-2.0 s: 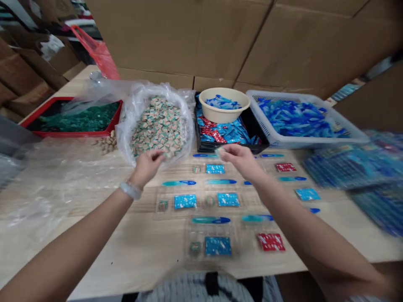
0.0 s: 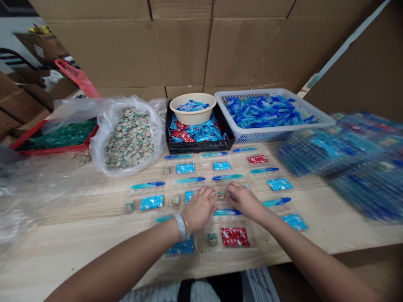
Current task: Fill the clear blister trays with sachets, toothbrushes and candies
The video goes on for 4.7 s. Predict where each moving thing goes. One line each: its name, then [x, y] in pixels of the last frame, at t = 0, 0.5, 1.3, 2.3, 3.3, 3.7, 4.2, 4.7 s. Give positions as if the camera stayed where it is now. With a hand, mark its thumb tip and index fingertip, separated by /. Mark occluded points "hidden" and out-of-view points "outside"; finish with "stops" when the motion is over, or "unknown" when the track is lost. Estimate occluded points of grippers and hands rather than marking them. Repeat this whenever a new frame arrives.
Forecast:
left hand: [218, 208]/[221, 198] [219, 211]/[220, 195] [137, 156]/[140, 151] [133, 115]/[135, 115] [131, 156]/[134, 153] [131, 158]/[137, 151] [131, 158]/[137, 157] [126, 152]/[129, 152]
right hand: [227, 197]/[225, 198] [223, 195]/[220, 197] [142, 160]/[150, 167] [141, 130]/[139, 129] [140, 154]/[135, 154] [140, 155]/[135, 155] [138, 156]/[136, 158] [135, 154]/[132, 151]

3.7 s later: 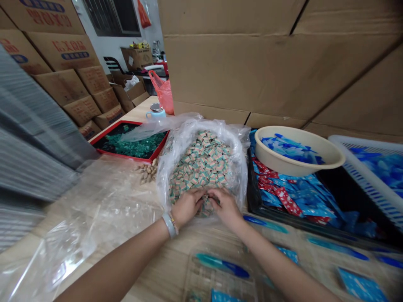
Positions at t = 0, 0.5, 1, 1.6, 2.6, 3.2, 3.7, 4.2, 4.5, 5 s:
left hand: [203, 201]/[211, 192] [204, 202]/[209, 201] [201, 193]/[204, 192] [204, 195]/[210, 192] [192, 189]/[196, 187] [193, 186]/[192, 186] [203, 184]/[206, 179] [203, 186]/[204, 182] [203, 185]/[207, 181] [205, 186]/[208, 184]
right hand: [213, 199]/[206, 196] [210, 199]/[207, 201] [210, 198]/[206, 192] [213, 199]/[206, 189] [219, 191]/[214, 186] [224, 203]/[217, 202] [220, 198]/[213, 196] [212, 182]/[210, 181] [209, 180]/[210, 179] [211, 182]/[213, 180]

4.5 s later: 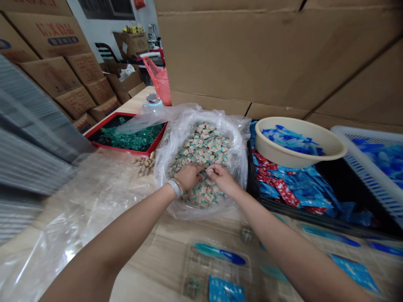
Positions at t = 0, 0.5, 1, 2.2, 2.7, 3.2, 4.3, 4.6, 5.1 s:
beige and green wrapped candies: hidden hidden hidden [204, 174] [201, 174] [208, 169] hidden hidden [321, 261]
beige and green wrapped candies: hidden hidden hidden [211, 174] [209, 170] [279, 206] outside outside outside
left hand: [201, 178]/[205, 173] [203, 179]/[206, 177] [201, 179]/[205, 176] [204, 178]/[207, 178] [208, 176]/[209, 177] [222, 173]/[214, 174] [352, 279]/[351, 270] outside/[356, 276] [354, 286]/[344, 263]
right hand: [208, 173]/[208, 171] [209, 174]/[211, 172] [209, 175]/[209, 173] [210, 174]/[209, 173] [211, 171]/[208, 170] [294, 213]/[288, 206] outside outside outside

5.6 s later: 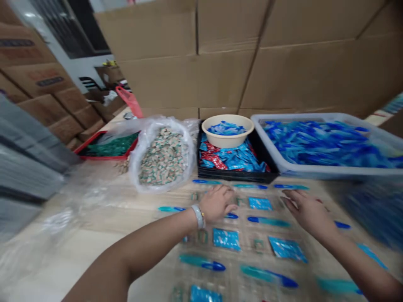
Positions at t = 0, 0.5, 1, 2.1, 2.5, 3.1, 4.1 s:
left hand: [235, 207]/[235, 195] [151, 178]/[155, 177] [158, 183]/[159, 177] [160, 181]/[162, 181] [159, 182]/[162, 182] [159, 182]/[162, 180] [163, 174]/[168, 175]
right hand: [281, 198]/[278, 194] [168, 173]/[173, 179] [166, 183]/[166, 180] [167, 183]/[163, 183] [167, 182]/[164, 183] [166, 182]/[163, 182] [173, 175]/[169, 178]

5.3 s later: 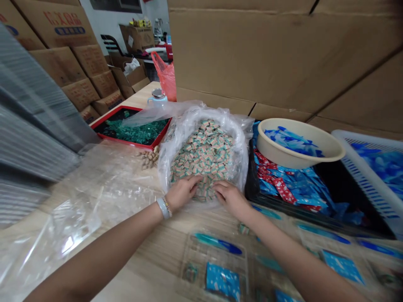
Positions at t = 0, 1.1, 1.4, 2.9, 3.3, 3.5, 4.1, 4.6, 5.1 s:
left hand: [198, 187]/[205, 181] [199, 194]/[208, 183] [200, 195]/[209, 184] [202, 192]/[208, 191] [204, 191]/[211, 190] [203, 190]/[210, 192] [200, 189]/[210, 192] [204, 195]/[208, 194] [205, 194]/[210, 193]

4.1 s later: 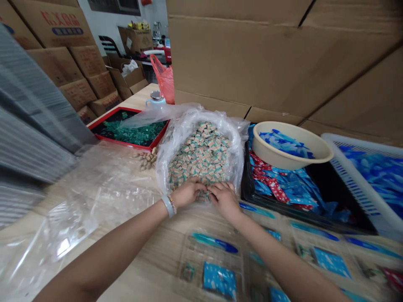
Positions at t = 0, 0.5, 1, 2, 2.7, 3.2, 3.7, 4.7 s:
beige and green wrapped candies: hidden [200, 193] [202, 193] outside outside outside outside outside
beige and green wrapped candies: hidden [206, 193] [208, 193] hidden hidden outside outside outside
left hand: [198, 190]/[208, 193] [202, 196]/[205, 194] [203, 195]/[207, 194] outside outside outside unknown

